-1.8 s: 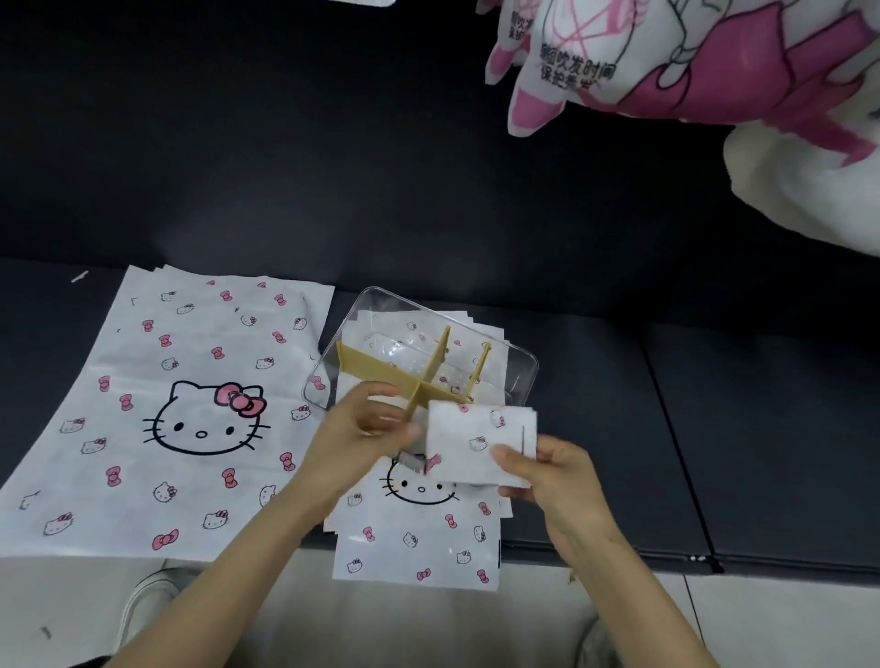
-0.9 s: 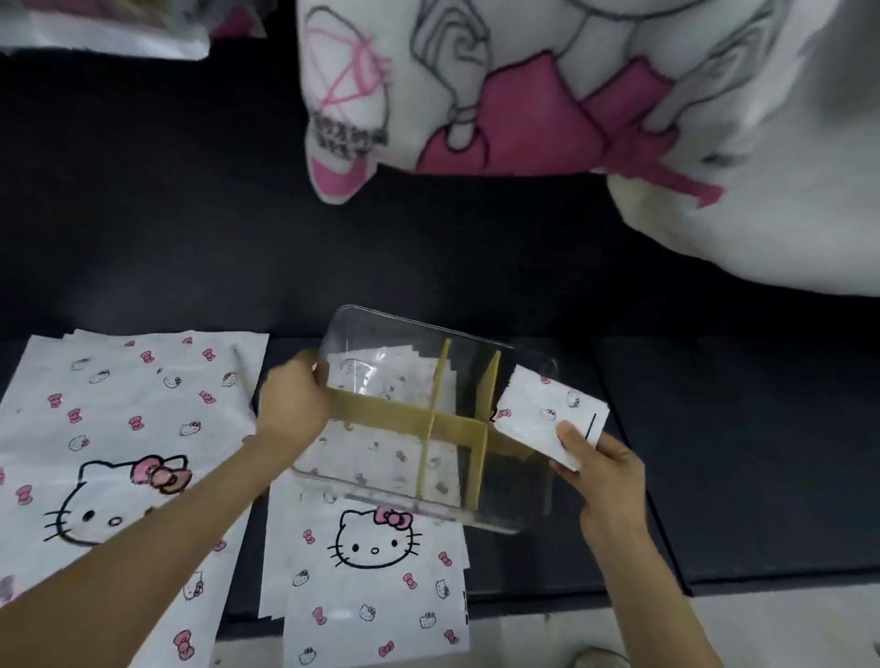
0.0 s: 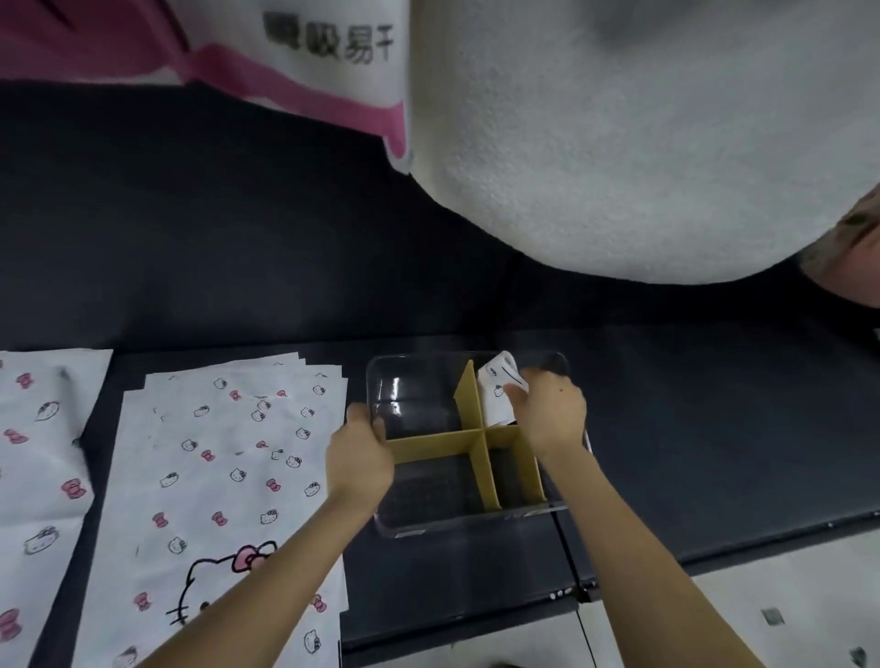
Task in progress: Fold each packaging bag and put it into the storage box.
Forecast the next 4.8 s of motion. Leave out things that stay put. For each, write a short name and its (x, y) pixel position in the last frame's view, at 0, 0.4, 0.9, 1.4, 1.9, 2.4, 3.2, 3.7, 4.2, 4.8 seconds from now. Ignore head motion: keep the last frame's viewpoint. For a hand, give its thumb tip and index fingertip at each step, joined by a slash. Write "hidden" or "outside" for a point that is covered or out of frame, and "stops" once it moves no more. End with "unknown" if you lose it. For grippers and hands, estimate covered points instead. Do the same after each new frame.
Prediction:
small Hello Kitty packaging bag: (500, 387) (487, 391) (486, 392) (504, 394) (491, 392) (515, 385) (492, 426) (534, 381) (502, 392) (506, 393)
left hand: (370, 414)/(372, 420) (385, 451)/(374, 400) (385, 455)/(375, 399) (385, 455)/(377, 399) (386, 457)/(378, 402) (375, 411)/(362, 382) (469, 463)/(472, 398) (395, 412)/(399, 376) (373, 463)/(361, 414) (358, 471)/(349, 425)
right hand: (513, 378)/(522, 397) (477, 397)/(488, 412) (490, 403)/(493, 408) (526, 407)/(529, 406) (466, 405)/(505, 404) (539, 383)/(537, 414) (509, 423)/(517, 398) (549, 376)/(553, 395) (505, 391)/(513, 410) (501, 399)/(519, 405)

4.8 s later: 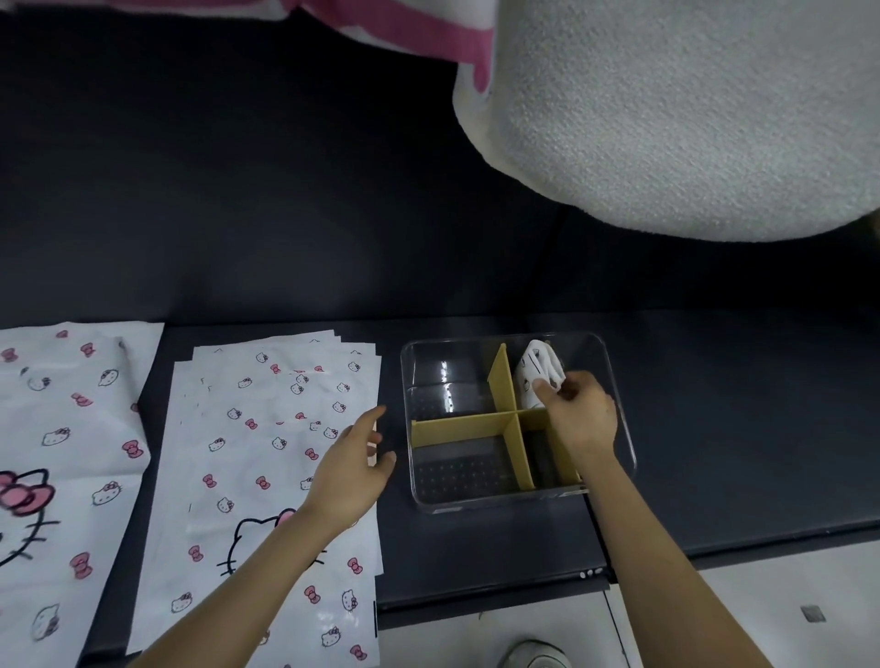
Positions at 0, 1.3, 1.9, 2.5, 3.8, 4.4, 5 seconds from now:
small Hello Kitty packaging bag: (271, 510) (182, 580) (240, 566) (255, 543) (252, 561) (240, 578) (223, 574)
left hand: (393, 443)/(383, 399) (88, 601)/(174, 562) (169, 555)/(173, 534) (255, 560)/(265, 517) (263, 579)/(259, 533) (224, 581)/(198, 625) (204, 573)/(204, 589)
right hand: (535, 380)/(552, 386) (290, 559)/(316, 593) (360, 528)/(355, 513) (360, 483)/(352, 491) (316, 604)/(320, 610) (304, 599)/(300, 552) (290, 526)/(295, 521)

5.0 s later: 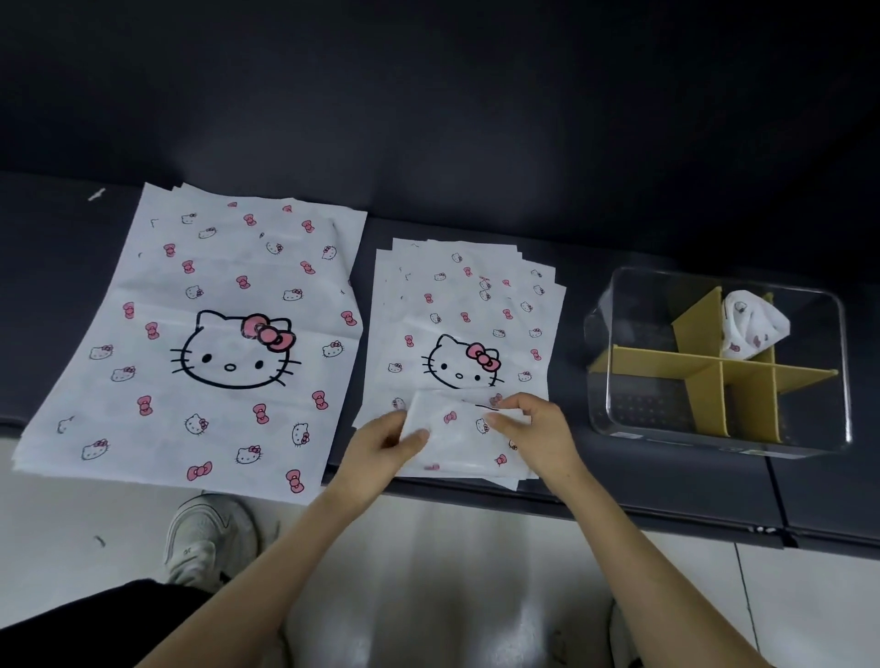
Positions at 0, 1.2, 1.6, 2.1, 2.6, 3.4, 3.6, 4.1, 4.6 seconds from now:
small Hello Kitty packaging bag: (463, 432) (472, 442) (476, 448) (469, 445) (482, 449) (476, 435) (477, 437) (471, 427) (473, 434)
left hand: (432, 429)/(418, 443) (414, 439)/(407, 426) (451, 442)/(438, 402) (455, 446)/(440, 404) (450, 446)/(435, 403) (445, 480)/(487, 450) (470, 450)/(482, 450) (447, 419)/(445, 411) (446, 427)/(430, 412)
right hand: (485, 412)/(489, 410) (500, 430)/(492, 423) (504, 435)/(498, 435) (513, 422)/(505, 400) (531, 431)/(536, 420) (499, 457)/(502, 443) (500, 442)/(514, 423) (495, 423)/(531, 450) (508, 432)/(532, 453)

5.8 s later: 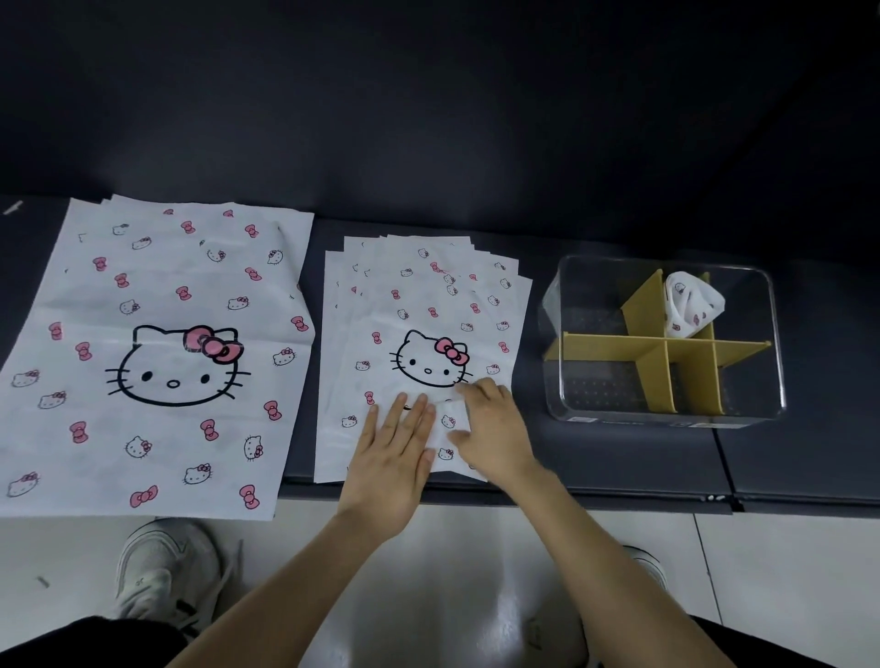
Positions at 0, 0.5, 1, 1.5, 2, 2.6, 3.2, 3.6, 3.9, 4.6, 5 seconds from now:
small Hello Kitty packaging bag: (692, 303) (692, 303) (692, 303) (693, 322) (674, 303) stops
small Hello Kitty packaging bag: (440, 431) (501, 419) (818, 323) (762, 301) (688, 306) (698, 304) (708, 304) stops
small Hello Kitty packaging bag: (430, 358) (430, 358) (430, 358) (430, 358) (430, 358) (430, 358) (429, 359) (415, 417) (425, 413) (435, 414) (433, 415)
left hand: (428, 444)/(423, 410) (461, 398)/(463, 397) (688, 288)/(688, 281) (709, 309)/(694, 310) (667, 313)/(669, 304) (601, 316)/(606, 319) (389, 431)/(372, 424) (354, 468)/(364, 413) (344, 406)/(332, 435) (407, 432)/(408, 407) (415, 445)/(411, 403)
right hand: (455, 429)/(456, 385) (509, 432)/(514, 420) (829, 327)/(831, 324) (777, 306)/(775, 316) (683, 288)/(700, 327) (710, 305)/(700, 325) (442, 459)/(455, 431) (465, 431)/(478, 460) (481, 381)/(464, 400) (501, 402)/(506, 422) (502, 397)/(510, 384)

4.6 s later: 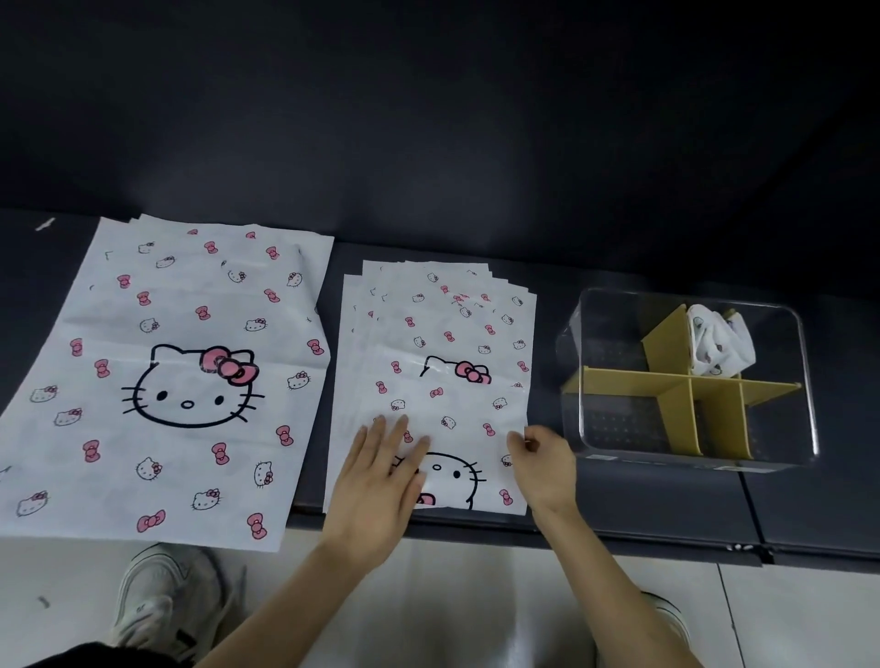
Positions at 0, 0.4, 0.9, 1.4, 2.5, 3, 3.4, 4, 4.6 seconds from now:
small Hello Kitty packaging bag: (448, 443) (446, 445) (446, 443) (459, 447) (458, 492) (449, 468) (445, 465) (444, 455) (445, 457)
left hand: (420, 464)/(421, 436) (428, 478)/(424, 433) (433, 480)/(422, 432) (449, 525)/(452, 497) (409, 479)/(372, 505) (410, 447)/(409, 434) (399, 461)/(390, 427) (400, 458)/(395, 423) (406, 462)/(392, 437)
right hand: (517, 435)/(522, 457) (519, 431)/(526, 417) (505, 477)/(509, 447) (502, 498)/(506, 520) (496, 487)/(491, 483) (481, 445)/(475, 447) (477, 430)/(473, 431) (479, 415)/(479, 406) (479, 415)/(477, 409)

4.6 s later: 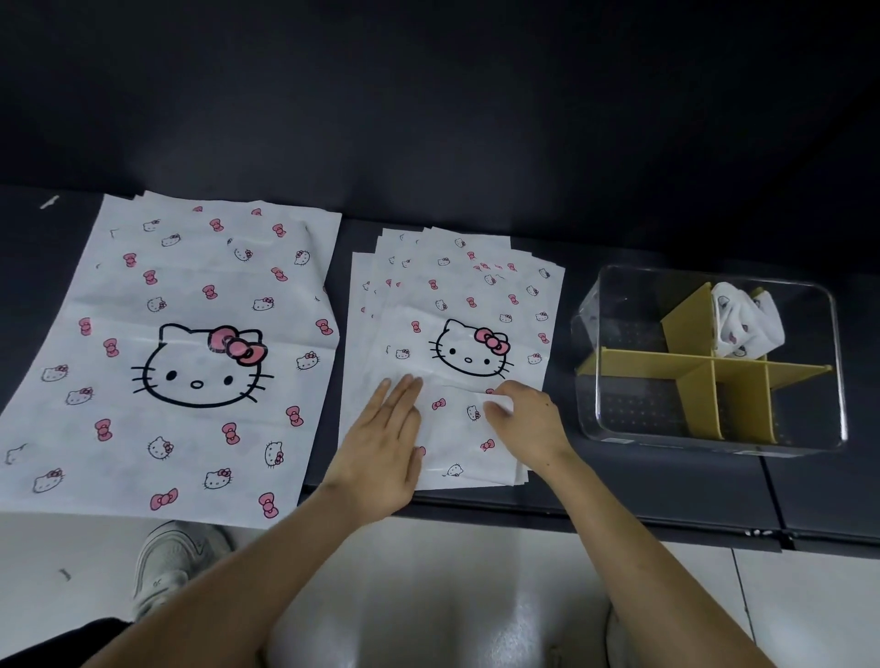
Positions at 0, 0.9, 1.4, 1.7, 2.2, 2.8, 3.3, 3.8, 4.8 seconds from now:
small Hello Kitty packaging bag: (457, 439) (462, 441) (460, 444) (463, 453) (476, 444) (473, 437) (490, 444) (485, 442) (673, 432)
left hand: (417, 444)/(402, 419) (426, 444)/(423, 402) (403, 469)/(439, 453) (437, 508)/(465, 476) (453, 455)/(440, 465) (429, 404)/(423, 424) (483, 431)/(477, 397) (475, 438)/(467, 403) (650, 380)/(657, 395)
right hand: (492, 397)/(489, 391) (486, 407)/(507, 377) (501, 449)/(497, 432) (494, 491)/(495, 457) (479, 475)/(486, 441) (502, 421)/(523, 457) (498, 424)/(518, 457) (492, 422)/(501, 392) (694, 433)/(689, 417)

